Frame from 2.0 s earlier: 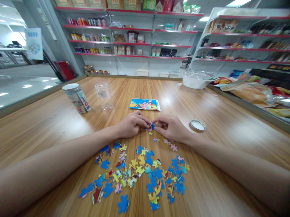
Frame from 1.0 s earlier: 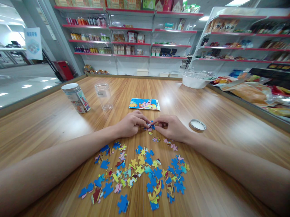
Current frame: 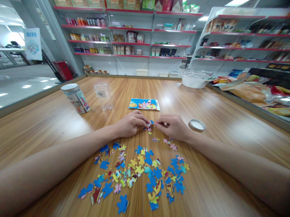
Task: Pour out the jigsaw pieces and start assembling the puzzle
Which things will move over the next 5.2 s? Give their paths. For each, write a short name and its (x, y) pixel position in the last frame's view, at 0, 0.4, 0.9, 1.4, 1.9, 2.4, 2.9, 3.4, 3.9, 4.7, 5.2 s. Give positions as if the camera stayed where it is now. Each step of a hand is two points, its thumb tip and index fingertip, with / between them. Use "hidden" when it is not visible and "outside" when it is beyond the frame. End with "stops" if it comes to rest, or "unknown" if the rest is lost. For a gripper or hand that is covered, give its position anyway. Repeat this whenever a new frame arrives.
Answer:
blue jigsaw piece: (153, 123) (154, 126) (153, 126) (154, 126) (155, 128) (154, 128) (154, 129) (156, 127) (154, 128) (155, 126) (156, 126)
right hand: (156, 124)/(157, 128) (157, 129)/(154, 127) (155, 128)/(155, 128) (158, 128)/(157, 127) (157, 129)/(158, 130) (156, 129)/(153, 128) (156, 130)/(151, 129) (154, 124)/(154, 126) (155, 124)/(151, 125) (157, 127)/(156, 127) (158, 128)/(157, 127)

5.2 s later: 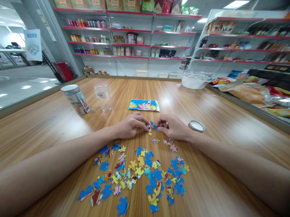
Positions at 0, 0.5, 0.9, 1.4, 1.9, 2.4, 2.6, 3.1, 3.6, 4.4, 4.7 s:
left hand: (137, 126)/(151, 133) (136, 126)/(151, 133) (136, 126)/(151, 133) (136, 126)/(151, 133) (136, 126)/(151, 133) (136, 126)/(151, 133) (136, 126)/(151, 133) (136, 126)/(151, 133) (136, 126)/(151, 133) (137, 122)/(147, 126) (137, 122)/(147, 126)

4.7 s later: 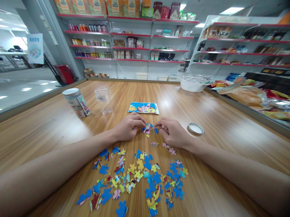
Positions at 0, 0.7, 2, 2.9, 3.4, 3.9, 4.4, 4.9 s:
left hand: (137, 125)/(147, 129) (136, 127)/(149, 131) (136, 126)/(149, 128) (137, 126)/(148, 132) (135, 128)/(148, 133) (135, 128)/(148, 133) (135, 128)/(147, 133) (138, 128)/(152, 134)
right hand: (161, 130)/(155, 128) (159, 131)/(158, 131) (159, 131)/(158, 130) (158, 132)/(159, 133) (159, 130)/(156, 129) (159, 128)/(158, 128) (158, 131)/(159, 129) (158, 132)/(158, 131)

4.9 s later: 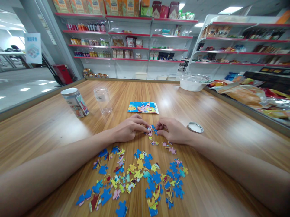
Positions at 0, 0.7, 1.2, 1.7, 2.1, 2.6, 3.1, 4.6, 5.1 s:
right hand: (158, 132)/(157, 130) (156, 132)/(155, 130) (155, 132)/(154, 129) (156, 131)/(152, 128) (155, 132)/(152, 129) (155, 132)/(153, 130) (152, 132)/(155, 130) (156, 130)/(157, 130) (161, 122)/(163, 123)

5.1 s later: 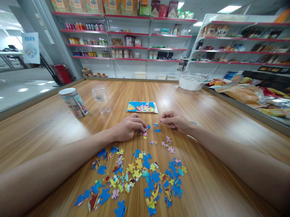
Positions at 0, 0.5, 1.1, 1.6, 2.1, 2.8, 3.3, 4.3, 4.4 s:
pink jigsaw piece: (171, 149) (171, 149) (167, 147) (166, 144) (164, 142) hidden hidden hidden hidden
left hand: (137, 127)/(145, 134) (140, 129)/(148, 134) (141, 137)/(156, 143) (136, 126)/(148, 127) (133, 124)/(136, 127) (116, 157)/(113, 143) (117, 156)/(107, 150) (106, 173)/(111, 174) (107, 178)/(115, 178)
right hand: (160, 121)/(162, 122) (156, 129)/(154, 125) (171, 157)/(149, 127) (149, 140)/(149, 120) (158, 121)/(157, 124) (158, 152)/(152, 158) (161, 155)/(155, 163) (158, 158)/(151, 164) (158, 157)/(151, 163)

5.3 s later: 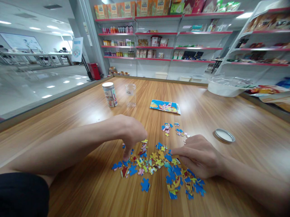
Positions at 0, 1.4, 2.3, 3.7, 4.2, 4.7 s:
blue patterned jigsaw piece: hidden hidden hidden (153, 142) (171, 127) (172, 126)
right hand: (180, 153)/(173, 156) (181, 152)/(173, 152) (182, 140)/(174, 140) (169, 166)/(156, 146) (171, 132)/(173, 129) (179, 126)/(174, 124)

